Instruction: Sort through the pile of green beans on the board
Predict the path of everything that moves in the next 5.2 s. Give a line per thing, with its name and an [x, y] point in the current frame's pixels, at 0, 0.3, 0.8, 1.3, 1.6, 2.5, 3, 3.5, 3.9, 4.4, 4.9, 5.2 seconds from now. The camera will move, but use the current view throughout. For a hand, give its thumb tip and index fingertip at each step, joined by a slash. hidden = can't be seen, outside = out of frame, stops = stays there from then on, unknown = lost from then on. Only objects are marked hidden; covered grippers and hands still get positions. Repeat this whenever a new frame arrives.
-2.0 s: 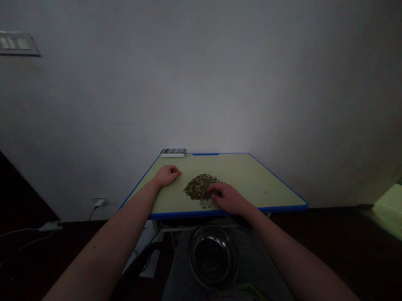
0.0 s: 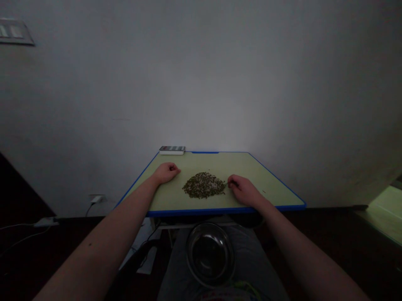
small clear plastic scraper: [227, 186] [230, 190] [233, 189] [234, 190] [233, 192] [229, 192] [225, 199] [216, 206] [224, 205] [231, 195] [238, 193] [229, 196]
right hand: [233, 185]/[229, 186] [239, 187]/[234, 188] [241, 188]/[237, 187] [241, 190]/[237, 189] [240, 190]/[237, 189] [236, 190]/[233, 188] [230, 196]/[229, 194] [225, 207]/[220, 203] [234, 212]/[225, 207] [239, 202]/[231, 198] [245, 197]/[238, 195] [238, 202]/[231, 202]

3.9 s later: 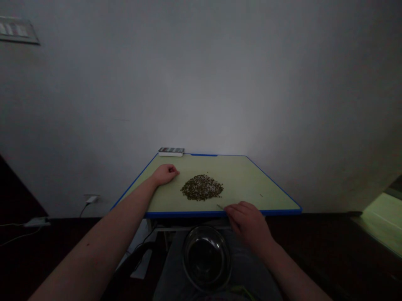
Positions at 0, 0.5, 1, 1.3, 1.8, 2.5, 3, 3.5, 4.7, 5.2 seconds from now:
small clear plastic scraper: [222, 208] [229, 198] [236, 196] [227, 200] [229, 192] [228, 189] [236, 188] [229, 186] [228, 184] [230, 191]
right hand: [232, 215]/[223, 210] [237, 206]/[229, 202] [242, 201]/[236, 199] [236, 206]/[228, 205] [235, 197]/[229, 196] [233, 193]/[229, 194] [239, 192]/[235, 192] [236, 187]/[231, 186] [234, 187]/[230, 185] [237, 193]/[232, 190]

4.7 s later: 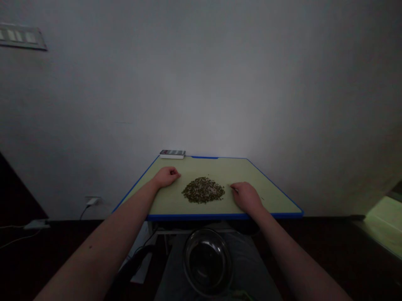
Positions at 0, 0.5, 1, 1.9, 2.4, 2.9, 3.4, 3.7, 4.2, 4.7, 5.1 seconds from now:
small clear plastic scraper: [229, 186] [231, 194] [229, 198] [229, 200] [228, 202] [221, 199] [222, 198] [222, 200] [223, 197] [218, 202] [216, 203]
right hand: [235, 190]/[231, 188] [238, 196]/[234, 193] [238, 200]/[232, 198] [238, 202]/[232, 201] [235, 203]/[230, 202] [228, 200]/[222, 198] [229, 198]/[223, 197] [229, 200]/[223, 199] [228, 197]/[224, 194] [223, 200]/[220, 194] [222, 203]/[219, 197]

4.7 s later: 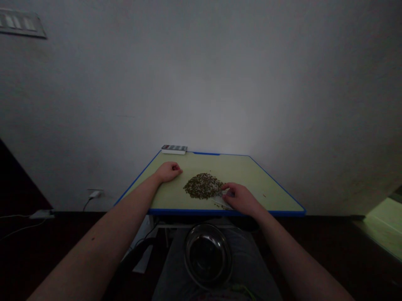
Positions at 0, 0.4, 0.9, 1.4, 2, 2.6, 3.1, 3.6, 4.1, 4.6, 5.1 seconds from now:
small clear plastic scraper: [219, 198] [217, 199] [215, 203] [218, 200] [206, 189] [198, 201] [215, 195] [233, 186] [231, 186] [230, 187] [229, 178]
left hand: [181, 171]/[178, 173] [182, 171]/[179, 173] [182, 171]/[179, 173] [174, 172]/[175, 171] [174, 171]/[174, 170] [177, 170]/[172, 170] [174, 171]/[173, 171] [174, 171]/[172, 171] [173, 170]/[172, 169] stops
right hand: [225, 196]/[221, 191] [223, 199]/[220, 193] [221, 204]/[218, 197] [223, 201]/[219, 195] [210, 190]/[203, 184] [208, 199]/[198, 194] [222, 197]/[215, 190] [240, 190]/[236, 181] [239, 190]/[232, 182] [238, 191]/[231, 184] [236, 182]/[231, 175]

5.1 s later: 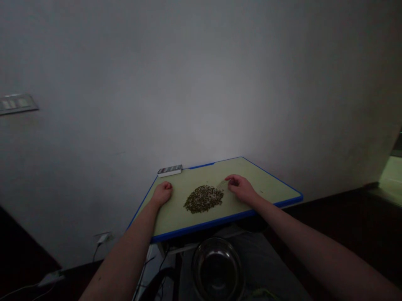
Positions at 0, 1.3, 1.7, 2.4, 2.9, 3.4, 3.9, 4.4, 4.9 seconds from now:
small clear plastic scraper: [224, 185] [224, 188] [224, 187] [227, 192] [232, 194] [230, 196] [234, 200] [233, 201] [231, 200]
left hand: [171, 191]/[166, 191] [177, 182]/[174, 187] stops
right hand: [230, 186]/[225, 181] [230, 186]/[225, 182] [230, 186]/[226, 181] [235, 192]/[229, 187] [240, 194]/[234, 190] [238, 197]/[232, 192] [243, 200]/[236, 195] [242, 200]/[235, 195] [238, 200]/[232, 195]

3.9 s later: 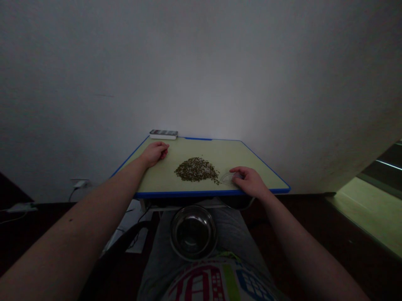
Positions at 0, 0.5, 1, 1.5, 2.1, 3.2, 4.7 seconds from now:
small clear plastic scraper: [227, 177] [225, 178] [223, 177] [222, 176] [220, 176] [217, 180] [191, 170]
right hand: [235, 179]/[230, 173] [234, 179]/[228, 173] [231, 178]/[225, 172] [230, 177]/[225, 171] [228, 177]/[222, 171] [226, 180]/[220, 174] [199, 171]/[190, 166]

